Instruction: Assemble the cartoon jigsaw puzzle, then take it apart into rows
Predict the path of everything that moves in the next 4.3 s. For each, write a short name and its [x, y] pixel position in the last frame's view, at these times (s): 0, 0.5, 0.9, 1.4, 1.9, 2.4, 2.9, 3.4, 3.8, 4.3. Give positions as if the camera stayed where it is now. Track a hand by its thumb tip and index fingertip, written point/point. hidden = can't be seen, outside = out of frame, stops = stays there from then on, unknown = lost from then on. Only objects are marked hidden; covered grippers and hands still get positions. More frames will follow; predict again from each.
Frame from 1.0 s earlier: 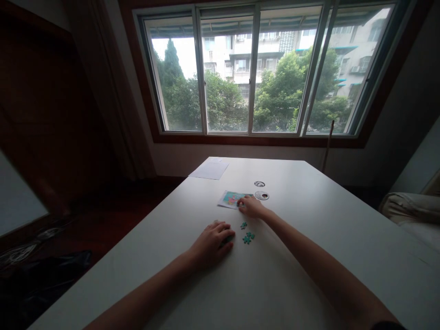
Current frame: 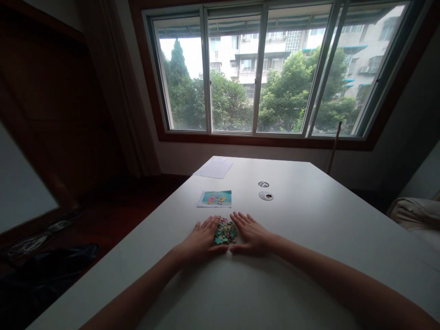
pile of jigsaw pieces: [225, 233] [201, 227] [207, 226] [204, 229] [200, 227] [198, 229] [206, 227] [202, 227] [204, 226] [207, 228]
left hand: [225, 247]/[221, 218] [201, 210]/[200, 202] [197, 210]/[198, 207] [195, 219]/[197, 214] [195, 241]/[195, 212] [197, 238]/[195, 212] [197, 246]/[194, 212] [200, 243]/[195, 212] [200, 242]/[196, 209] [283, 264]/[269, 229]
right hand: [233, 253]/[231, 216] [200, 233]/[208, 209] [218, 205]/[220, 204] [211, 216]/[210, 208] [204, 231]/[205, 214] [201, 224]/[203, 207] [220, 215]/[219, 208] [208, 234]/[212, 210] [215, 231]/[219, 205] [297, 249]/[296, 228]

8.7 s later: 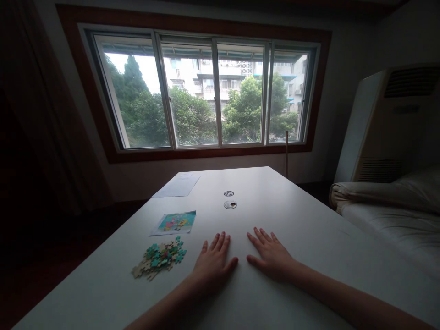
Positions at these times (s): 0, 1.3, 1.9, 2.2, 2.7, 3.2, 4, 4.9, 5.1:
small teal jigsaw piece: hidden hidden hidden hidden hidden hidden [194, 250] [229, 248] [233, 252]

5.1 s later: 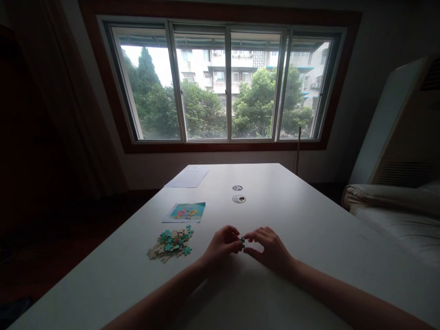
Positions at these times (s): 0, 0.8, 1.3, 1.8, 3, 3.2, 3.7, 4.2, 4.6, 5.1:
pile of jigsaw pieces: [172, 244] [172, 244] [172, 244] [172, 244] [172, 244] [172, 244] [172, 244] [180, 242] [185, 242] [208, 249]
small teal jigsaw piece: [243, 244] [253, 225] [257, 222] [259, 215] [244, 210] stops
left hand: [244, 243]/[237, 236] [238, 241]/[235, 237] [237, 244]/[237, 244] [236, 243]/[237, 244] [234, 244]/[236, 243] [235, 243]/[236, 244] [191, 229]/[191, 231] [171, 238]/[174, 225] [176, 241]/[180, 229] [206, 252]/[208, 236]
right hand: [246, 252]/[245, 240] [256, 231]/[255, 223] [259, 227]/[258, 219] [261, 217]/[260, 214] [245, 210]/[245, 209] [244, 209]/[243, 208] [245, 209]/[245, 207] [226, 220]/[223, 217] [188, 244]/[188, 228] [211, 254]/[207, 237]

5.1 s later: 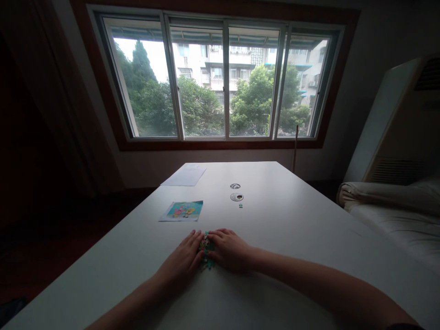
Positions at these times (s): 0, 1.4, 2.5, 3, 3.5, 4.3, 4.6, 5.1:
cartoon reference picture sheet: [183, 211] [214, 209] [216, 212] stops
pile of jigsaw pieces: [206, 250] [225, 262] stops
teal jigsaw piece: hidden [239, 235] [237, 229] [241, 221] [250, 213] [243, 227] stops
left hand: [203, 252]/[205, 236] [220, 224]/[223, 218] [234, 230]/[234, 235] [232, 227]/[234, 231] [230, 227]/[231, 232] [221, 228]/[226, 227] [222, 228]/[226, 227] [217, 227]/[223, 225]
right hand: [209, 255]/[205, 237] [242, 237]/[236, 233] [241, 230]/[239, 229] [249, 222]/[247, 223] [256, 216]/[255, 216] [247, 232]/[241, 231] [247, 232]/[239, 229] [246, 220]/[241, 215]

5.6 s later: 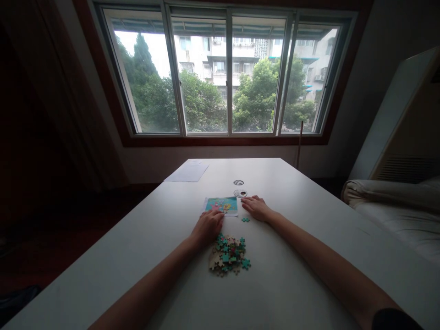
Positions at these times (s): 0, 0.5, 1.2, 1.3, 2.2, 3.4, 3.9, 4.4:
teal jigsaw piece: hidden hidden [246, 246] [248, 247] [240, 227] [258, 201] [246, 227] [246, 226]
left hand: [221, 221]/[227, 217] [220, 219]/[226, 217] [226, 226]/[234, 228] [229, 228]/[236, 228] [237, 226]/[236, 231] [235, 226]/[235, 231] [236, 228]/[240, 226] [236, 228]/[243, 226]
right hand: [243, 205]/[240, 200] [244, 229]/[235, 225] [252, 250]/[245, 246] [254, 251]/[249, 246] [247, 228]/[247, 228] [263, 204]/[263, 205] [252, 228]/[251, 227] [251, 226]/[250, 226]

